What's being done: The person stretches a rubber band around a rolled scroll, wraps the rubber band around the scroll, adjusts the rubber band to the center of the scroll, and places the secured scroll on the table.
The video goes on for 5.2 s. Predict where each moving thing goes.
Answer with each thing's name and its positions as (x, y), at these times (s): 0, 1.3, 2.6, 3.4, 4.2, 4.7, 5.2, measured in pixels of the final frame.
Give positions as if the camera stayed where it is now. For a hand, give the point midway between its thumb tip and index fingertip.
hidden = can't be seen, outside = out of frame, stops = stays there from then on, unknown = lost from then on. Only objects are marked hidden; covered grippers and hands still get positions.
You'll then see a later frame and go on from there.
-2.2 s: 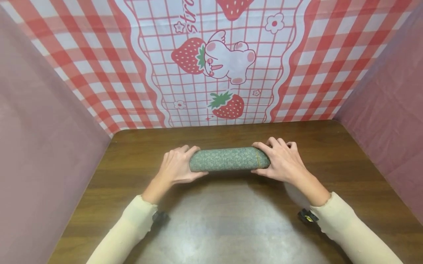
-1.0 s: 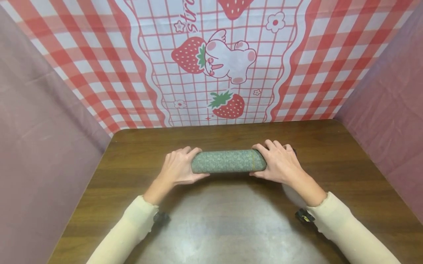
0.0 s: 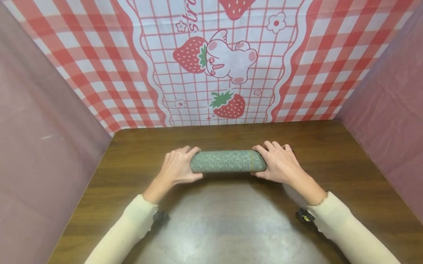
right hand: (257, 161) (253, 159) (253, 160) (252, 161) (251, 162) (250, 163) (246, 164)

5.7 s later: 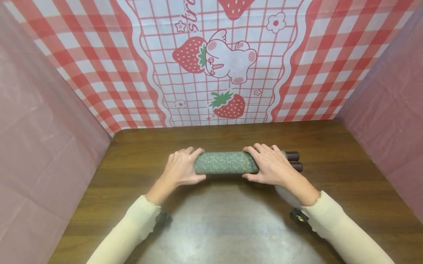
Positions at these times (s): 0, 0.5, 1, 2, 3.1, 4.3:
right hand: (247, 163) (245, 164) (245, 164) (245, 165) (243, 168) (237, 162)

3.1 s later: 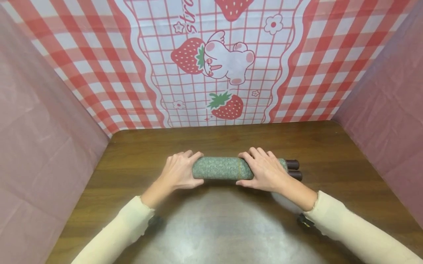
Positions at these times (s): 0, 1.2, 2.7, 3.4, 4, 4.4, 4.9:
green patterned rolled scroll: (231, 168) (232, 162) (233, 162) (231, 163) (226, 160) stops
thin yellow rubber band: (239, 169) (237, 163) (235, 163) (231, 163) (225, 160) (226, 158) (227, 157)
left hand: (207, 167) (208, 163) (209, 163) (207, 164) (201, 162) (204, 159) (205, 159)
right hand: (242, 169) (235, 162) (234, 163) (234, 163) (252, 160) stops

